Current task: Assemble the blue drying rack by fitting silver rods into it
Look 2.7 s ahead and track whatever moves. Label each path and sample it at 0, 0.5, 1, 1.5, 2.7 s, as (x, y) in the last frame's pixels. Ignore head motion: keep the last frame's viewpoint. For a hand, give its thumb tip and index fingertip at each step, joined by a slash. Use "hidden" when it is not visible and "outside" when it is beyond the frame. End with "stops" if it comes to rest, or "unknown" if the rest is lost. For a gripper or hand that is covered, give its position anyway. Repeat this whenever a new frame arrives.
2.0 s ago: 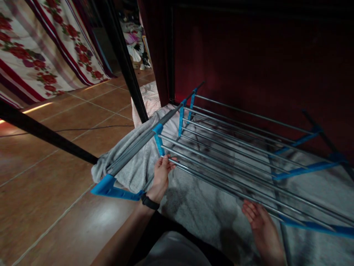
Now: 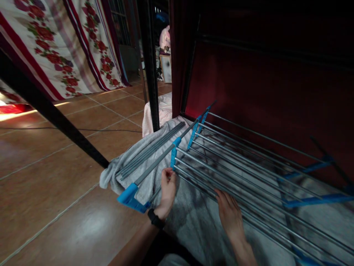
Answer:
left hand: (175, 173)/(173, 170) (177, 171)/(172, 163) stops

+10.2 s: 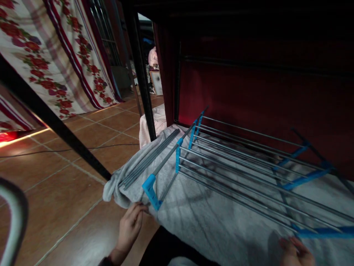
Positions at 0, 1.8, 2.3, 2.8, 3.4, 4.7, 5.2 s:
silver metal rod: hidden hidden (221, 244) (219, 239) (217, 241) (219, 219) (225, 225)
right hand: (285, 240)/(290, 240) (234, 240)/(232, 235) outside/(276, 263) (276, 264)/(273, 263) outside (297, 258)/(284, 247) outside

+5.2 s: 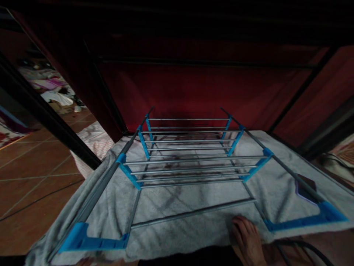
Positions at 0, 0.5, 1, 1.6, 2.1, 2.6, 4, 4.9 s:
silver metal rod: (195, 212) (195, 212) (195, 212) (195, 212) (195, 212) (195, 212) (205, 230) (206, 229)
right hand: (238, 233)/(233, 225) (236, 227)/(232, 221) (235, 223)/(233, 221) (232, 253)/(225, 244) (199, 243)/(195, 233) outside/(192, 265) (254, 229)/(253, 226) (260, 217)/(262, 221)

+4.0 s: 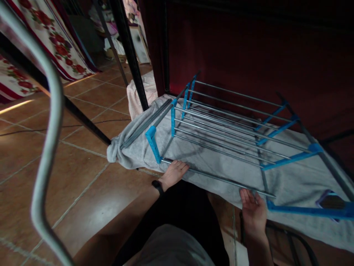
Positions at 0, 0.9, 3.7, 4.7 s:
left hand: (183, 171)/(189, 169) (181, 167)/(180, 165) unknown
right hand: (255, 196)/(254, 195) (265, 192)/(265, 196) (253, 184)/(256, 184) (251, 187)/(251, 186)

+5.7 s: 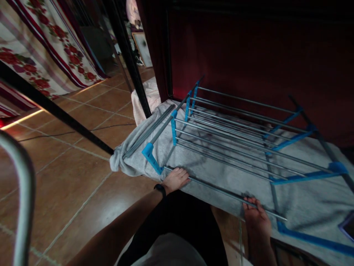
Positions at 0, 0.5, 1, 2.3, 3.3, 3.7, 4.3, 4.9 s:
silver metal rod: (220, 191) (220, 189) (218, 187) (213, 183) (212, 183) (213, 182) (213, 184) (209, 182)
left hand: (190, 181)/(187, 178) (190, 180)/(187, 178) (189, 178)/(187, 175) (188, 177)/(187, 175) stops

